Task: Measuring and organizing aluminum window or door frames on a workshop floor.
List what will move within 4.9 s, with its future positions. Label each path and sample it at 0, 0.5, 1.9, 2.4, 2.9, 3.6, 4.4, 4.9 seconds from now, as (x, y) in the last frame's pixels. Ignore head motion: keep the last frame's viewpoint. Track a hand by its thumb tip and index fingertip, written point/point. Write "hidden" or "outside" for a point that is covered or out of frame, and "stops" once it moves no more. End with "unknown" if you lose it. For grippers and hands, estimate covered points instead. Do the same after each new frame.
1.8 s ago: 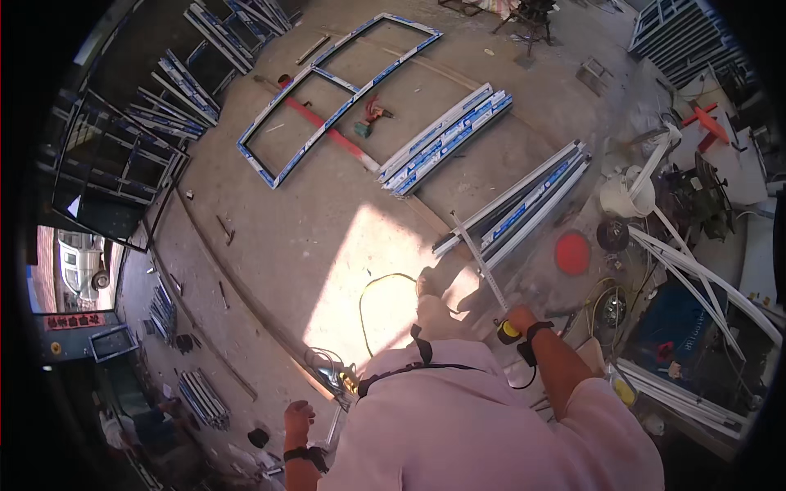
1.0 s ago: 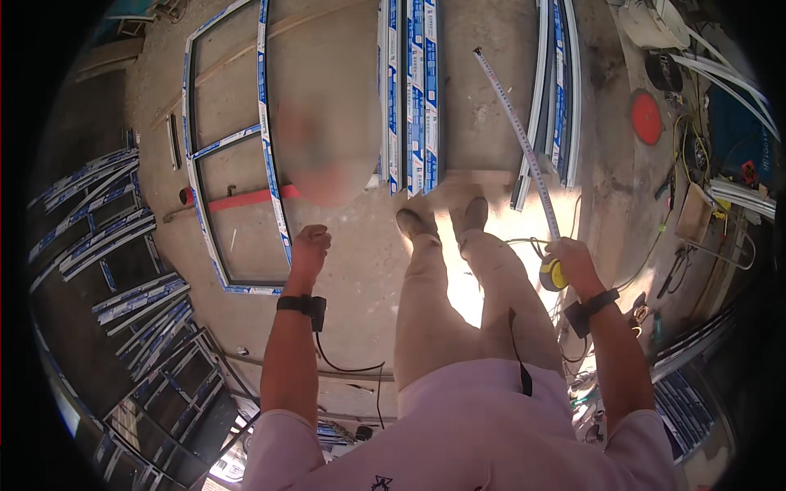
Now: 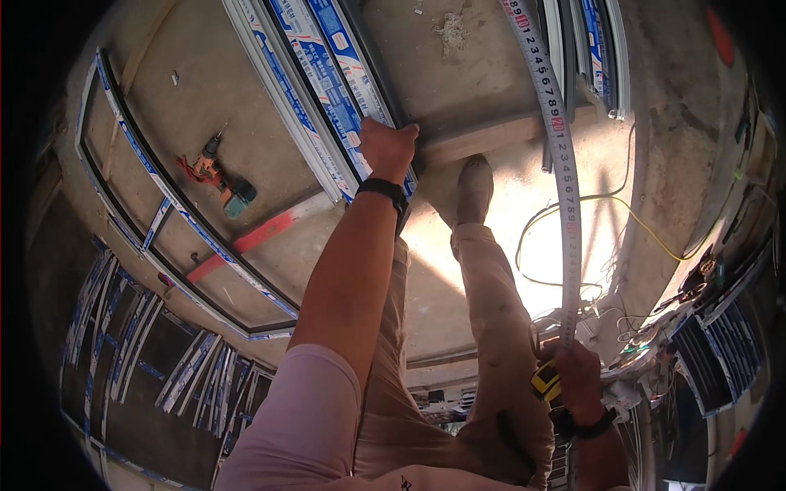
yellow tape measure: (547, 381) (556, 367) (582, 457) hidden hidden hidden hidden hidden
aluminum profile with blue-white film: (354, 68) (358, 51) hidden hidden hidden hidden hidden hidden
left hand: (416, 127)/(378, 122) (409, 123)/(379, 124) (429, 187)/(403, 81) unknown
right hand: (560, 348)/(547, 352) (569, 336)/(556, 337) (614, 421)/(592, 414) unknown

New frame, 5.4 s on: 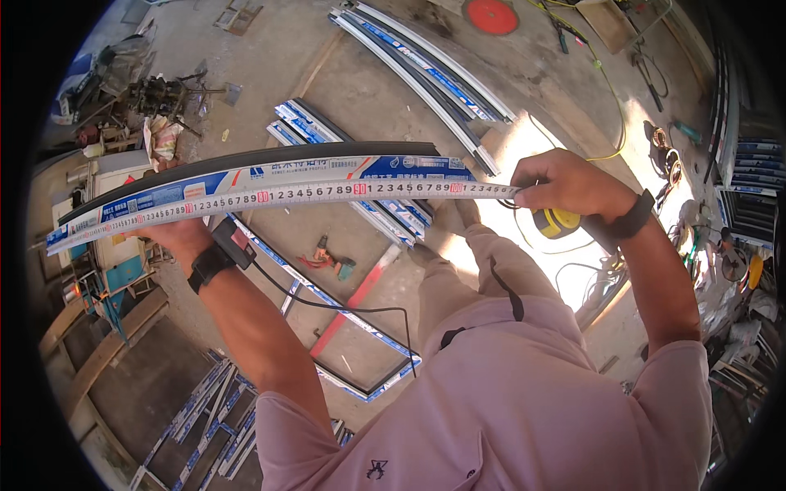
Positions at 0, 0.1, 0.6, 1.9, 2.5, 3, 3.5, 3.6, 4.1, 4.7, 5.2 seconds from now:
yellow tape measure: (555, 220) (558, 217) (556, 204) (555, 188) (553, 193) (550, 195) (556, 239) (562, 243) (571, 254) (561, 231) (532, 212)
aluminum profile with blue-white film: (233, 182) (241, 177) (255, 182) (275, 172) (277, 174) (280, 173) (325, 177) (340, 170) (378, 150) (376, 148) (358, 154)
left hand: (131, 208)/(152, 165) (133, 207)/(153, 172) (148, 206)/(161, 181) (154, 203)/(169, 184) (155, 207)/(182, 181) (165, 200)/(185, 181) (280, 166)/(287, 164) (315, 159)/(315, 159) (375, 139)/(358, 148) (379, 142)/(360, 149) (406, 257)/(399, 258)
right hand: (524, 200)/(523, 198) (523, 198)/(523, 196) (520, 181)/(519, 180) (517, 161)/(523, 165) (515, 166)/(518, 168) (515, 170)/(518, 175) (539, 213)/(538, 228) (547, 217)/(548, 232) (564, 232)/(563, 243) (553, 212)/(556, 225) (514, 196)/(520, 206)

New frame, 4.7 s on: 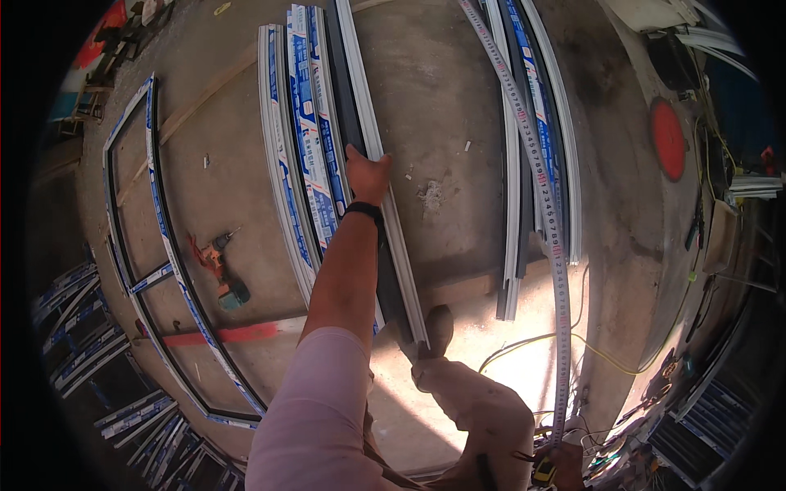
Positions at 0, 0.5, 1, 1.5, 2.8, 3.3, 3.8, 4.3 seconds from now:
yellow tape measure: (544, 470) (548, 479) outside outside outside (172, 485) (151, 470) (128, 444)
aluminum profile with blue-white film: (372, 172) (336, 162) (336, 162) (336, 162) (336, 162) hidden hidden hidden
left hand: (381, 159)/(347, 148) (315, 362)/(303, 349) (328, 480)/(324, 469) outside outside outside (190, 488)/(190, 485) (158, 459)/(159, 456)
right hand: (552, 445)/(541, 454) (545, 452)/(538, 460) outside outside outside (168, 483)/(174, 482) (144, 464)/(150, 464) (122, 437)/(127, 438)

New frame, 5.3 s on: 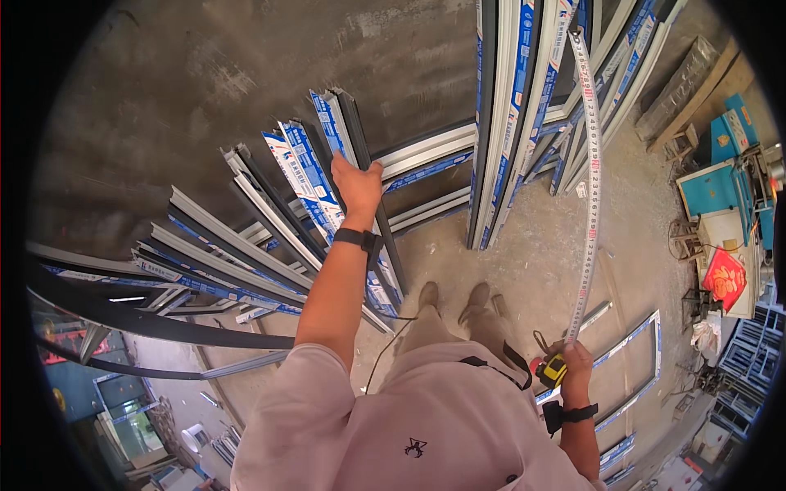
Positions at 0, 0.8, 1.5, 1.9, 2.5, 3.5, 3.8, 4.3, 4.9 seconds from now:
yellow tape measure: (551, 371) (589, 300) (510, 272) (515, 283) (504, 275) (497, 275) (512, 252) (563, 204) (563, 205)
aluminum profile with blue-white film: (366, 196) (366, 206) (290, 252) (303, 247) (284, 221) (298, 226) (277, 277) (286, 292) (311, 307)
left hand: (378, 164)/(339, 153) (381, 176)/(338, 169) (372, 261)/(338, 247) (329, 279)/(320, 265) (301, 298)/(312, 239) (282, 290)/(301, 231) (187, 339)/(188, 272) (118, 420)/(121, 359) (128, 439)/(135, 405)
right hand: (569, 344)/(557, 346) (586, 274)/(577, 283) (496, 246)/(479, 254) (490, 270)/(488, 284) (474, 256)/(471, 270) (467, 256)/(465, 265) (485, 238)/(473, 236) (540, 196)/(532, 180) (541, 197)/(535, 195)

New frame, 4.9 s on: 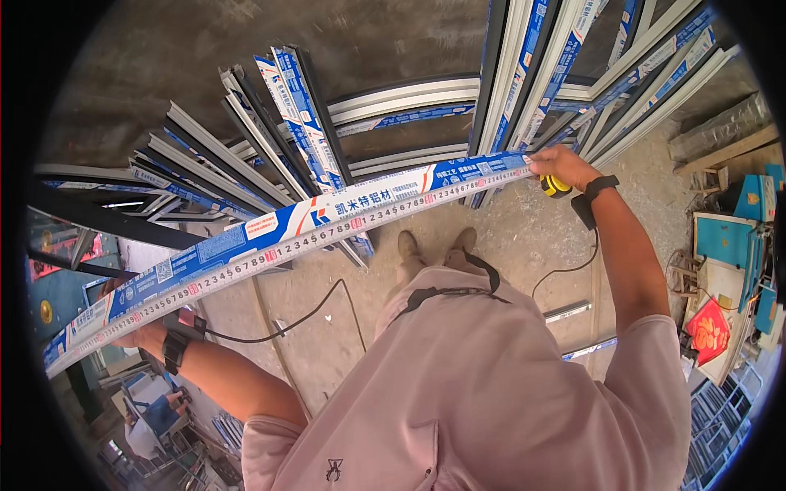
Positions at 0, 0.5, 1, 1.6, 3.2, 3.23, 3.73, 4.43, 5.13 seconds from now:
yellow tape measure: (554, 184) (545, 190) (548, 199) (547, 196) (545, 186) (546, 186) (545, 205) (542, 255) (586, 256)
aluminum profile with blue-white film: (282, 227) (275, 221) (269, 228) (270, 225) (269, 224) (269, 223) (267, 241) (244, 228) (305, 115)
left hand: (92, 333)/(102, 301) (142, 278)/(161, 242) (137, 283)/(151, 260) (133, 294)/(152, 266) (135, 297)/(152, 265) (134, 297)/(151, 265) (134, 303)/(152, 291) (173, 246)/(178, 213) (298, 157)/(282, 154)
right hand: (530, 168)/(527, 165) (516, 166)/(517, 173) (514, 180)/(509, 179) (515, 180)/(515, 185) (512, 170)/(514, 176) (512, 170)/(514, 175) (516, 188)/(516, 193) (517, 242)/(513, 249) (583, 227)/(573, 234)

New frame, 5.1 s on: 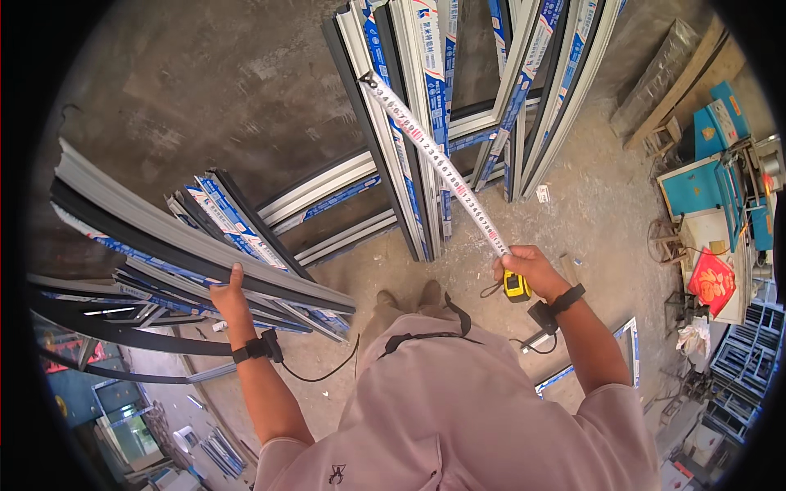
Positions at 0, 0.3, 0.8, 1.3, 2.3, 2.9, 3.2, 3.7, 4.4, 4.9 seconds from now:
yellow tape measure: (516, 286) (531, 287) (526, 283) (520, 281) (511, 269) (524, 301) (520, 295) (513, 289) (486, 287) (469, 278)
aluminum profile with blue-white film: (209, 252) (250, 239) (289, 226) (282, 217) (261, 205) stops
long gray and black aluminum profile: (375, 141) (375, 141) (375, 141) (375, 141) (375, 141) (369, 125) (362, 131) (362, 162) (336, 140) (336, 132)
left hand: (238, 267)/(227, 265) (294, 255)/(285, 268) (318, 262)/(301, 263) (311, 251)/(298, 256) (315, 173)/(297, 161) (351, 41)/(331, 25) (331, 52)/(317, 33) (369, 156)/(367, 134) (328, 174)/(355, 154) (323, 177)/(358, 150)
right hand: (503, 260)/(496, 268) (527, 256)/(522, 269) (520, 246)/(520, 266) (515, 245)/(516, 260) (513, 238)/(502, 254) (532, 269)/(518, 284) (523, 265)/(511, 279) (514, 261)/(501, 274) (481, 260)/(468, 272) (463, 246)/(450, 256)

